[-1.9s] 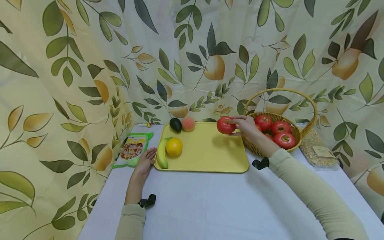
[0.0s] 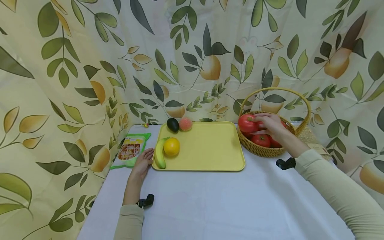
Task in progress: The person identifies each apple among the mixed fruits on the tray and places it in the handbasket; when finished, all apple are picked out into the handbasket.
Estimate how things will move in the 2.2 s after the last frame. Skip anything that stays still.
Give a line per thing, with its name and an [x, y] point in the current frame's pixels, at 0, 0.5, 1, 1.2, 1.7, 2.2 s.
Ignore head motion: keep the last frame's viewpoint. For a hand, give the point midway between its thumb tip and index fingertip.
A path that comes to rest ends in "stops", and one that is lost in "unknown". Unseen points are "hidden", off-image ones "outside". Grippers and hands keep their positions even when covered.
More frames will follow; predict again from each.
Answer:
red apple: [248, 123] [258, 124] [266, 125] [267, 125] [266, 125] hidden
right hand: [260, 116] [269, 117] [277, 118] stops

